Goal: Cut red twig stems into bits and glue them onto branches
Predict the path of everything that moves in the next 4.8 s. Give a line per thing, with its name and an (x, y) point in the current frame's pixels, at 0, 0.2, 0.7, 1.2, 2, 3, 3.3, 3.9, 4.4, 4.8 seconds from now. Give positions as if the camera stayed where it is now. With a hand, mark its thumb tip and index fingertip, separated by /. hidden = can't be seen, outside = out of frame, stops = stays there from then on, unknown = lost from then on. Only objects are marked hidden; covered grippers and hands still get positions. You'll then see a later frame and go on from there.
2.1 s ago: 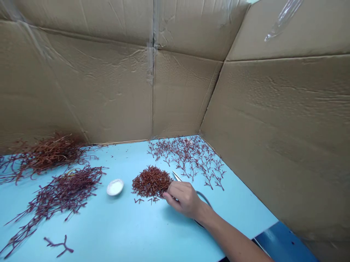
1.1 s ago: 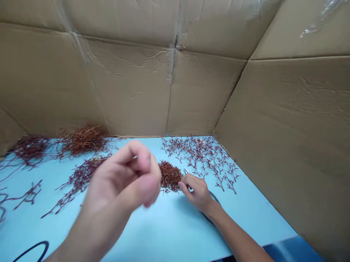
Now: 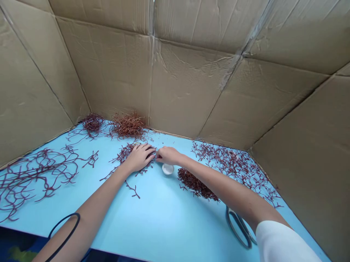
metal scissors with grey handles: (234, 217) (234, 217) (234, 217) (234, 217) (234, 217) (231, 207) (232, 208) (245, 212) (207, 189) (197, 188)
thin red twig stem: hidden (156, 149) (166, 138) (162, 142) (166, 151) (182, 161) (180, 161) (183, 162) (177, 155) (179, 156)
left hand: (154, 155)/(156, 151) (153, 153)/(154, 150) (150, 153)/(151, 150) (143, 140)/(147, 137) (159, 149)/(158, 149) (177, 166)/(176, 170) (179, 167)/(173, 172) (179, 168)/(175, 173) (175, 161)/(170, 167) (177, 163)/(172, 169)
right hand: (157, 159)/(159, 160) (160, 151)/(162, 154) (174, 137)/(174, 142) (168, 142)/(169, 146) (174, 151)/(175, 159) (233, 213)/(238, 219) (239, 223)/(242, 226) (245, 218)/(245, 220) (198, 195)/(201, 198) (187, 194)/(202, 195)

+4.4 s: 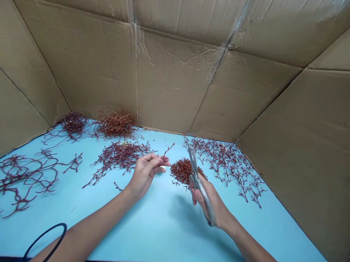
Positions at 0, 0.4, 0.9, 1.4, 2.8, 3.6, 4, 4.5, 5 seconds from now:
metal scissors with grey handles: (197, 182) (187, 179) stops
thin red twig stem: (166, 151) (168, 152) (166, 158) (168, 158) (171, 162) (172, 161) (172, 159) (172, 159) (173, 162)
right hand: (189, 189)/(192, 191) (179, 189)/(194, 189) (182, 191)/(194, 189) (184, 186)/(195, 187) (183, 187)/(195, 188) (182, 189)/(193, 190) (181, 192)/(192, 193) (180, 196)/(192, 193) (181, 192)/(193, 188)

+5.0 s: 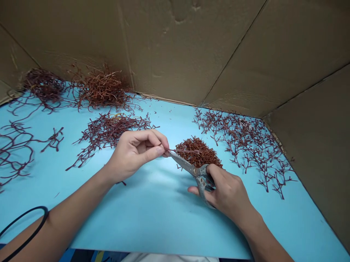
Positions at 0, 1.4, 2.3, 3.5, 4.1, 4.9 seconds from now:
metal scissors with grey handles: (199, 175) (202, 172) (207, 168) (216, 165) (221, 163) (221, 207)
thin red twig stem: (180, 151) (170, 135) (169, 141) (172, 148) (171, 146) (180, 147)
left hand: (168, 149)/(161, 155) (163, 140)/(158, 148) (164, 147)/(159, 155) (167, 150)/(163, 160) (168, 151)/(165, 158) (172, 151)/(167, 162)
right hand: (189, 188)/(205, 180) (191, 181)/(209, 178) (208, 171)/(217, 166) (221, 168)/(231, 166) (231, 161)/(238, 167) (237, 248)/(228, 222)

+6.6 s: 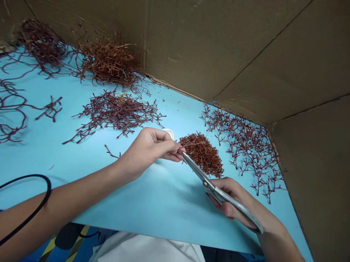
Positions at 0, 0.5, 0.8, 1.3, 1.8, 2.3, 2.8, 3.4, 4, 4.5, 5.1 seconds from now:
metal scissors with grey handles: (213, 189) (211, 189) (212, 192) (212, 192) (211, 192) (210, 191) (210, 193) (206, 191) (204, 191) (210, 206) (244, 164)
thin red twig stem: (186, 146) (186, 146) (188, 145) (189, 150) (187, 150) (185, 148) (188, 146) (187, 147) (186, 146) (188, 145) (200, 172)
left hand: (183, 145)/(177, 154) (182, 146)/(175, 155) (183, 145)/(175, 155) (183, 149)/(172, 157) (182, 150)/(173, 157) (182, 149)/(173, 156) (184, 144)/(177, 154) (185, 147)/(175, 156) (185, 148)/(173, 157) (184, 146)/(174, 156) (196, 171)/(184, 180)
right hand: (226, 212)/(222, 208) (220, 215)/(220, 207) (224, 220)/(217, 209) (228, 220)/(219, 211) (230, 219)/(220, 210) (216, 212)/(213, 213) (221, 222)/(215, 212) (216, 220)/(214, 212) (211, 220)/(212, 213) (213, 242)/(218, 221) (209, 169)/(221, 174)

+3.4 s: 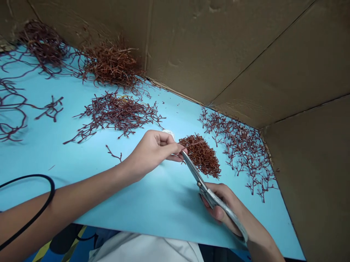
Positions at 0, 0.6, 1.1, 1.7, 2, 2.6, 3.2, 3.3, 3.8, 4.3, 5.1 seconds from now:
metal scissors with grey handles: (205, 189) (204, 190) (210, 203) (241, 163) (238, 162) (213, 162) (214, 176) (212, 176) (211, 175) (211, 175) (205, 173)
thin red twig stem: (189, 147) (188, 146) (190, 146) (201, 171) (202, 179) (201, 200) (195, 139) (191, 141) (189, 146) (194, 151) (190, 148)
left hand: (186, 147)/(177, 156) (186, 148)/(175, 157) (185, 146)/(176, 156) (197, 169)/(185, 178) (199, 183)/(192, 185) (203, 191)/(211, 195) (196, 151)/(193, 152) (196, 153)/(193, 153) (200, 155)/(190, 154) (204, 159)/(192, 158) (201, 160)/(193, 158)
right hand: (216, 215)/(213, 210) (211, 215)/(211, 211) (213, 235)/(216, 218) (209, 168)/(219, 173) (212, 165)/(216, 168) (199, 177)/(195, 175) (197, 185)/(217, 183) (196, 187)/(215, 184) (201, 190)/(215, 184) (202, 190)/(217, 181) (197, 186)/(211, 181)

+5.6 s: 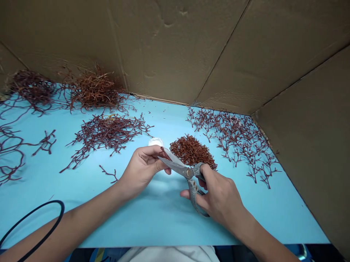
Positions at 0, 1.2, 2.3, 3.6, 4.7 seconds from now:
metal scissors with grey handles: (191, 174) (192, 174) (197, 174) (200, 176) (202, 185)
thin red twig stem: (165, 154) (167, 155) (162, 144) (166, 149) (161, 148)
left hand: (177, 163)/(172, 162) (177, 162)/(171, 160) (169, 153)/(163, 154) (175, 158)/(165, 159) (173, 157)/(165, 158)
right hand: (181, 189)/(198, 182) (186, 187)/(203, 183) (191, 189)/(206, 186) (195, 189)/(211, 190) (191, 199)/(211, 197)

